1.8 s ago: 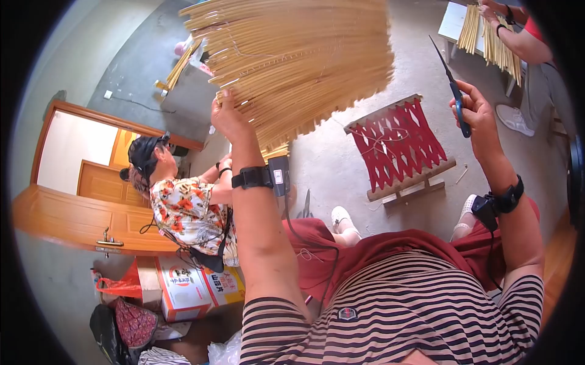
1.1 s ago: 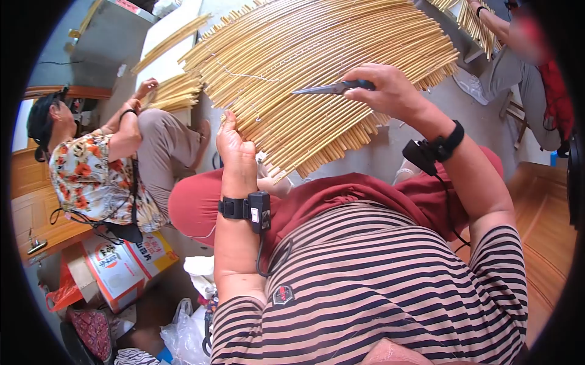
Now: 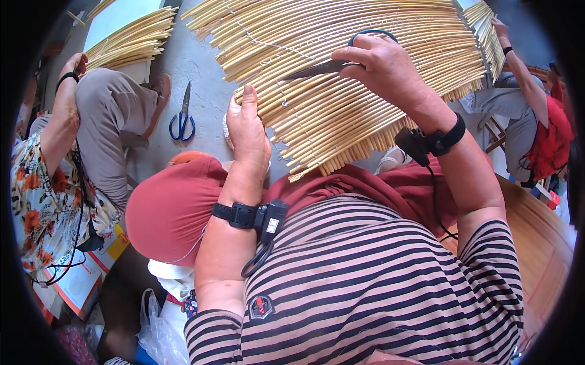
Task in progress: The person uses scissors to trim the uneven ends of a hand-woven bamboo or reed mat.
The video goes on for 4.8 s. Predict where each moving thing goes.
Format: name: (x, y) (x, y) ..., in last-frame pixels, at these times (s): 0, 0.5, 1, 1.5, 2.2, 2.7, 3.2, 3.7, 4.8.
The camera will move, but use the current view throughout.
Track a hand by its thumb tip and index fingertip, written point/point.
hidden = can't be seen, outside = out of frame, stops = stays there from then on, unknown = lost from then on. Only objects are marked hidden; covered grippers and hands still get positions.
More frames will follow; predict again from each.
woven reed mat: (331, 68) (328, 68) (332, 69) (335, 70) (345, 74) (354, 76) (379, 75) (456, 22) (419, 85)
teal-handled scissors: (335, 66) (325, 69) (338, 64) (316, 77) (351, 69) (351, 60) (410, 79) (509, 104) (462, 111)
left hand: (245, 85)/(253, 81) (241, 85)/(253, 82) (245, 87)/(254, 84) (245, 88)/(255, 84) (244, 86)/(253, 82) (281, 97)/(281, 85) (295, 114)/(288, 89) (271, 89)/(246, 35) (367, 145)/(389, 135)
right hand: (345, 71)/(335, 54) (330, 77)/(324, 60) (350, 70)/(340, 55) (325, 83)/(317, 66) (356, 68)/(354, 59) (360, 74)/(356, 53) (410, 92)/(407, 70) (503, 115)/(512, 96) (469, 125)/(468, 106)

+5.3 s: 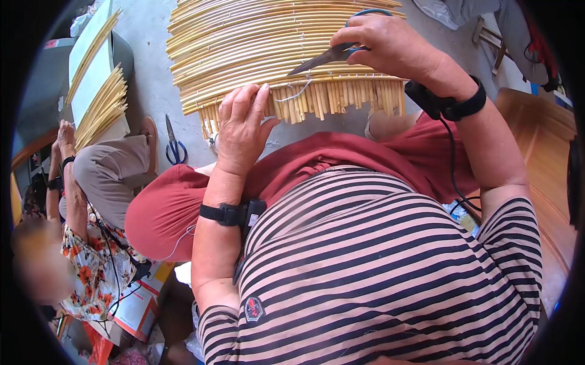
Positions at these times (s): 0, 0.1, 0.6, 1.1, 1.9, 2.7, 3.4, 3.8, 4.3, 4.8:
woven reed mat: (285, 46) (283, 46) (274, 41) (315, 31) hidden (282, 63) (284, 87) stops
teal-handled scissors: (336, 53) (332, 52) (320, 44) (449, 16) outside (314, 84) (277, 92) (286, 78) (300, 110) (291, 109)
left hand: (276, 122)/(269, 86) (276, 123)/(268, 84) (269, 114)/(260, 77) (252, 91)/(257, 68) unknown
right hand: (355, 56)/(338, 40) (351, 54)/(333, 38) (337, 45)/(320, 29) outside unknown

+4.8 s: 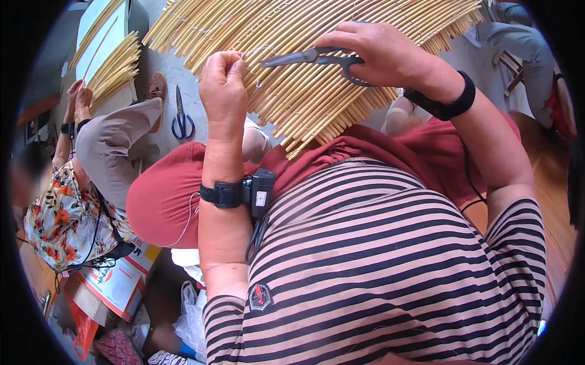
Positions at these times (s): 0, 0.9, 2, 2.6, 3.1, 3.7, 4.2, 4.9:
woven reed mat: (309, 49) (309, 49) (307, 49) (311, 48) (318, 47) stops
teal-handled scissors: (314, 57) (305, 56) (305, 48) (301, 49) (289, 46) (306, 51) (313, 49) (301, 45)
left hand: (241, 61)/(239, 62) (197, 61)/(197, 61) (236, 81)/(236, 73) (234, 80)/(233, 72) (236, 77)/(234, 68) (236, 75)/(233, 69) (238, 77)/(235, 72) (240, 73)/(236, 67)
right hand: (351, 58)/(321, 42) (339, 54)/(308, 42) (327, 39)/(297, 35) (332, 41)/(296, 37) (318, 33)/(291, 29) (338, 49)/(304, 38) (350, 41)/(313, 34) (331, 37)/(299, 34)

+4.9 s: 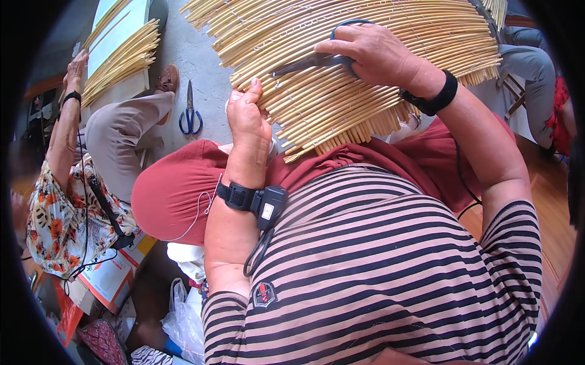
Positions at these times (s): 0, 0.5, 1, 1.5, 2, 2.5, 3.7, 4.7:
woven reed mat: (336, 57) (339, 63) (345, 71) (344, 67) (344, 72) (344, 70) (347, 36) (403, 127)
teal-handled scissors: (320, 59) (322, 64) (332, 84) (335, 61) (334, 69) (337, 57) (363, 7) (378, 22)
left hand: (255, 78)/(251, 72) (256, 83)/(253, 77) (259, 84)/(255, 76) (257, 84)/(251, 73) (259, 91)/(253, 76) (259, 89)/(260, 75) (313, 97)/(329, 115) (334, 112)/(323, 103)
right hand: (350, 54)/(320, 48) (353, 65)/(324, 55) (362, 101)/(334, 80) (373, 71)/(345, 53) (370, 73)/(338, 63) (372, 67)/(342, 49) (389, 15)/(382, 2) (343, 108)/(343, 106)

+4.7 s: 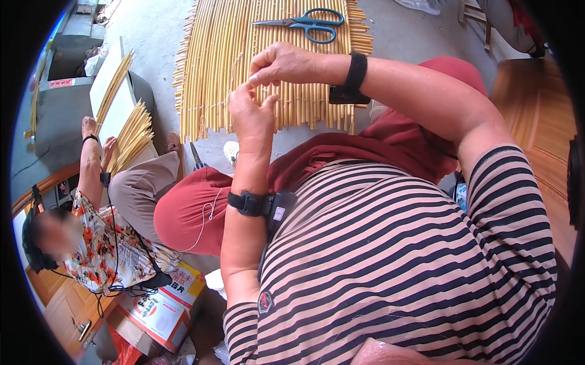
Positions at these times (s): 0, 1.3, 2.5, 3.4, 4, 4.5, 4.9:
woven reed mat: (270, 53) (270, 53) (270, 53) (270, 53) (270, 53) (260, 40) (277, 1)
teal-handled scissors: (294, 23) (294, 23) (294, 23) (294, 23) (281, 28) (307, 15) outside
left hand: (267, 95)/(256, 93) (276, 84)/(271, 72) (285, 113)/(282, 110) (290, 115)/(283, 104) (281, 128)/(270, 94) (268, 96)/(269, 76) (215, 62)/(215, 43)
right hand: (252, 82)/(256, 83) (298, 86)/(266, 46) unknown

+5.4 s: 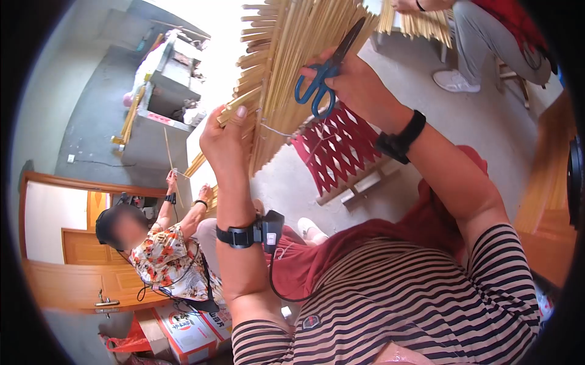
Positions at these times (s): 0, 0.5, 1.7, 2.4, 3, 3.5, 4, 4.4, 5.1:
woven reed mat: (288, 64) (294, 108) (352, 145) (353, 148) (350, 148) stops
teal-handled scissors: (327, 68) (298, 107) (314, 164) (318, 170) (299, 167) (296, 167) (305, 172) (302, 171) (304, 147)
left hand: (242, 107)/(235, 103) (229, 160)/(235, 152) (286, 158)/(273, 164) (279, 165)/(285, 162) (280, 168)/(285, 165) (281, 167)/(286, 165) (282, 168)/(286, 165) (282, 168)/(287, 165) (283, 172)/(290, 167)
right hand: (329, 83)/(319, 58) (313, 111)/(288, 97) (333, 165)/(317, 160) (334, 175)/(319, 164) (301, 170)/(304, 173) (296, 169)/(300, 171) (311, 179)/(303, 167) (309, 180)/(304, 172) (302, 160)/(305, 147)

